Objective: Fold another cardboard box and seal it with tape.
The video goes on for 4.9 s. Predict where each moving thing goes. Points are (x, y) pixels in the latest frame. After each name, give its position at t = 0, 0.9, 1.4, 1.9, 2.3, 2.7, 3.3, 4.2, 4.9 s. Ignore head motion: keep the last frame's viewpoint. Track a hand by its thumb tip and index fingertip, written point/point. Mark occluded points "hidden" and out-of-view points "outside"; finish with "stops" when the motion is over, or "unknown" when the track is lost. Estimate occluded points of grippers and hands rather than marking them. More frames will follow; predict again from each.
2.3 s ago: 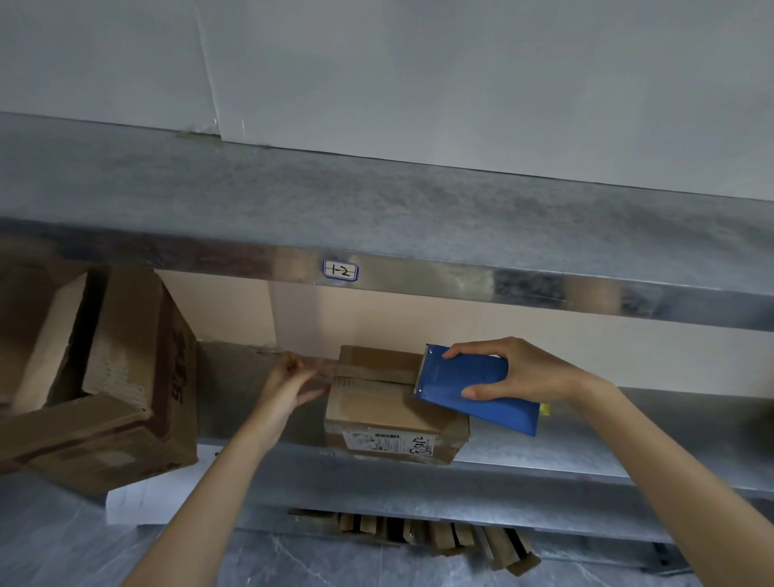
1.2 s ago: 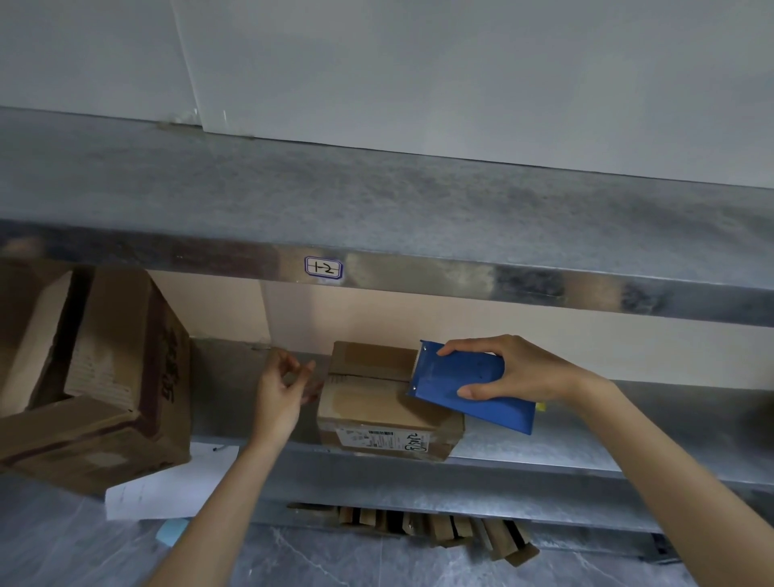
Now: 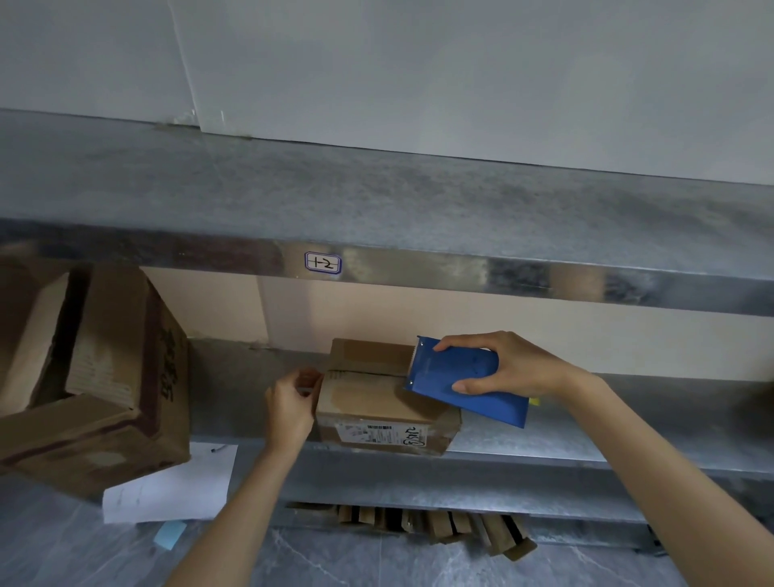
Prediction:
small cardboard box with white label: (383, 397) (394, 402) (401, 403) (409, 398) (414, 396) (410, 395) (393, 395) (354, 386) (350, 385)
blue tape dispenser: (467, 380) (473, 381) (484, 380) (551, 383) (576, 391) (529, 399) (483, 395) (464, 385) (465, 382)
left hand: (324, 385)/(324, 382) (384, 352)/(375, 334) (389, 363)/(381, 334) (390, 361)/(382, 333) (389, 362)/(380, 333) (392, 366)/(383, 330) (391, 366)/(382, 339) (357, 375)/(341, 343) (342, 385)/(328, 341)
right hand: (452, 383)/(435, 349) (454, 380)/(437, 347) (467, 376)/(441, 349) (532, 382)/(500, 356) (551, 392)/(521, 367) (502, 398)/(478, 375) (467, 401)/(459, 362) (449, 403)/(456, 350) (378, 351)/(388, 321)

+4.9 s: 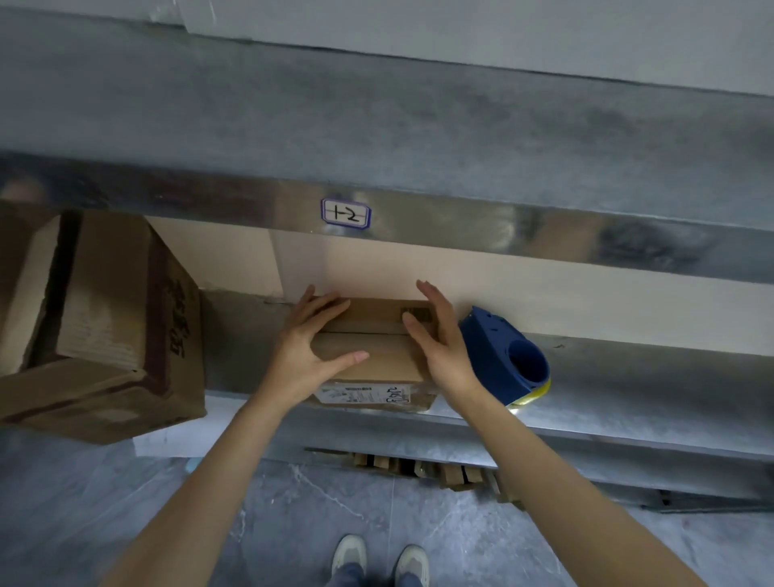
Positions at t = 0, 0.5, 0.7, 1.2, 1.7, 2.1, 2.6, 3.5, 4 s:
small cardboard box with white label: (373, 353) (366, 350) (368, 351) (370, 352) (366, 350) (368, 348) (376, 344) (391, 352) (407, 360)
left hand: (363, 352)/(348, 302) (358, 350)/(350, 300) (359, 345)/(348, 302) (333, 318)/(330, 288) (364, 346)/(353, 302) (372, 361)/(371, 307) (361, 346)/(362, 302) (363, 373)/(347, 332) (429, 382)/(385, 336)
right hand: (404, 315)/(416, 282) (374, 364)/(362, 316) (378, 344)/(371, 300) (413, 313)/(422, 281) (372, 346)/(366, 303) (402, 323)/(398, 299) (418, 344)/(418, 316) (485, 368)/(486, 321) (496, 373)/(485, 311)

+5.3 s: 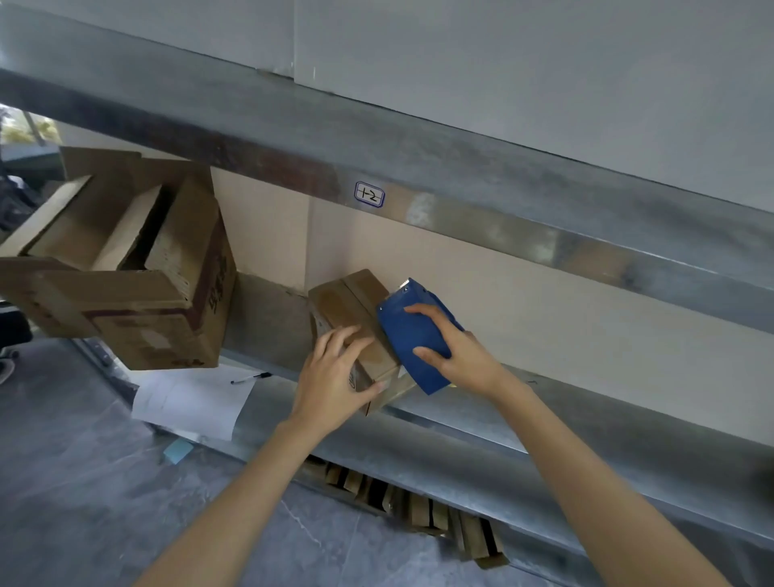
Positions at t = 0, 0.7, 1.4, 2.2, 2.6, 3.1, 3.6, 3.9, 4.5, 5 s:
small cardboard box with white label: (359, 333) (355, 333) (354, 314) stops
blue tape dispenser: (421, 335) (415, 339) (426, 378) (431, 390) (446, 374) (439, 375) (442, 372) (441, 372) (441, 373) (445, 367)
left hand: (387, 380)/(370, 339) (358, 356)/(359, 319) (368, 343)/(401, 338) (379, 347)/(411, 343) (404, 379)/(409, 341) (403, 359)/(402, 334) (415, 373)/(409, 334) (409, 367)/(405, 335) (393, 356)/(400, 335) (400, 351)/(399, 332)
right hand: (413, 345)/(405, 310) (406, 356)/(401, 317) (415, 407)/(394, 363) (418, 417)/(404, 365) (437, 379)/(438, 331) (429, 376)/(432, 330) (436, 369)/(438, 325) (436, 369)/(436, 327) (430, 379)/(433, 333) (438, 378)/(438, 328)

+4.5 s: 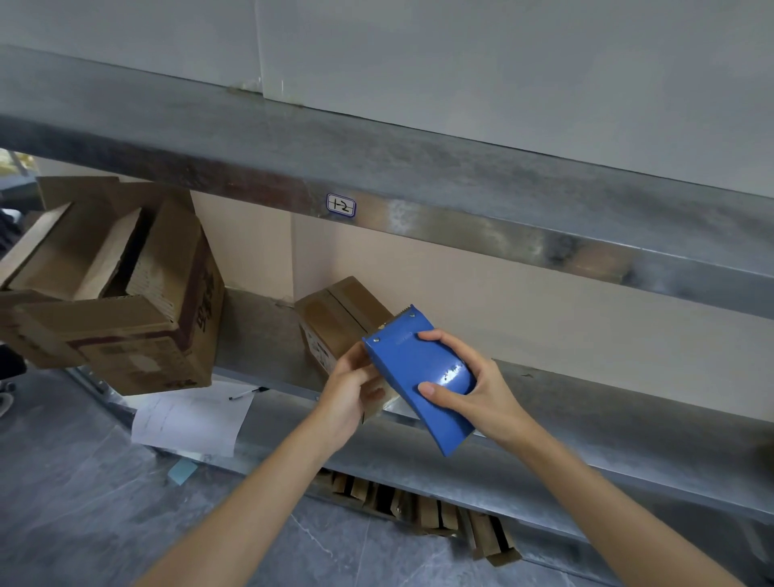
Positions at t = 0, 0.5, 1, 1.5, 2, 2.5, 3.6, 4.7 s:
blue tape dispenser: (423, 378) (426, 372) (421, 383) (426, 389) (448, 402) (453, 406) (501, 378) (497, 382)
left hand: (383, 362)/(388, 340) (389, 357)/(386, 338) (372, 358)/(375, 348) (364, 363)/(385, 350) (373, 378)/(390, 364) (366, 391)/(380, 384) (339, 395)/(334, 385) (349, 394)/(336, 352)
right hand: (418, 383)/(419, 337) (425, 381)/(422, 331) (417, 398)/(410, 346) (421, 406)/(411, 353) (452, 417)/(429, 382) (449, 421)/(422, 391) (492, 389)/(470, 363) (487, 389)/(464, 363)

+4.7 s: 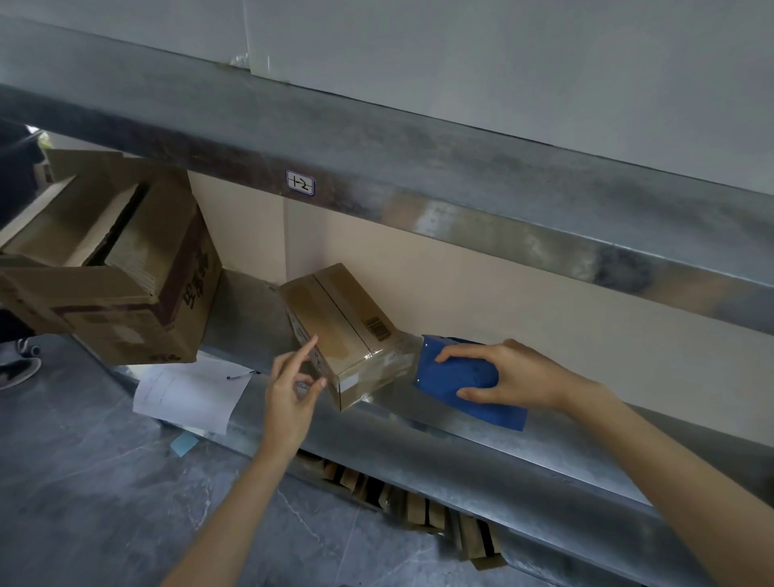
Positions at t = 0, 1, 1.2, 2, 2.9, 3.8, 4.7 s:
blue tape dispenser: (470, 381) (473, 379) (474, 378) (474, 378) (463, 389) (453, 378) (436, 360)
left hand: (323, 381)/(312, 338) (329, 367)/(326, 348) (327, 362)/(327, 347) (337, 374)/(331, 352) (339, 392)/(320, 343) (328, 386)/(312, 341) (327, 386)/(313, 342)
right hand: (460, 387)/(438, 358) (461, 386)/(440, 355) (462, 384)/(442, 353) (462, 383)/(442, 353) (451, 398)/(428, 365) (451, 395)/(425, 367) (426, 369)/(404, 344)

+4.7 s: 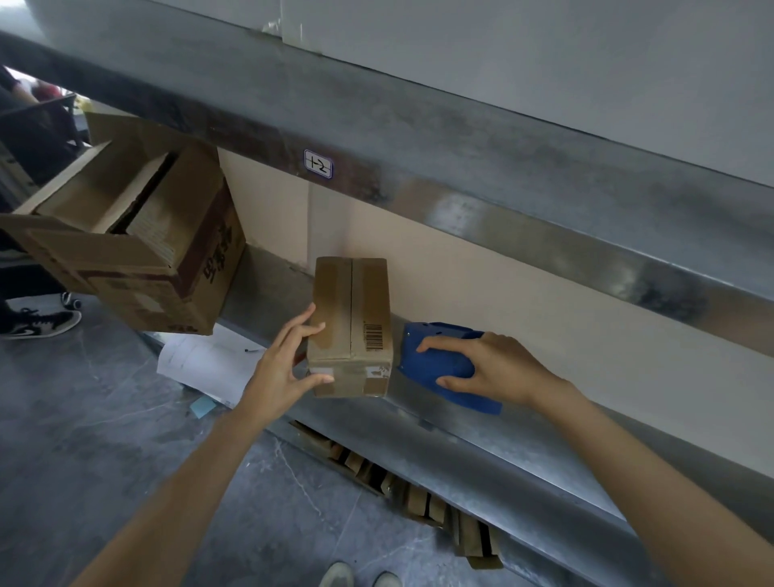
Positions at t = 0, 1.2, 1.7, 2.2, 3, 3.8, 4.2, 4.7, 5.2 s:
blue tape dispenser: (449, 364) (445, 352) (443, 353) (456, 349) stops
left hand: (334, 375)/(325, 329) (338, 377)/(326, 328) (339, 378)/(327, 328) (339, 379)/(328, 327) (333, 355)/(327, 334) (311, 348)/(328, 328) (309, 348)/(325, 328) (326, 372)/(326, 328) (343, 370)/(328, 331)
right hand: (438, 371)/(418, 342) (436, 362)/(432, 324) (428, 367)/(428, 318) (378, 373)/(377, 311) (366, 349)/(370, 328) (386, 350)/(372, 323) (389, 344)/(373, 326) (375, 368)/(370, 327) (361, 365)/(372, 329)

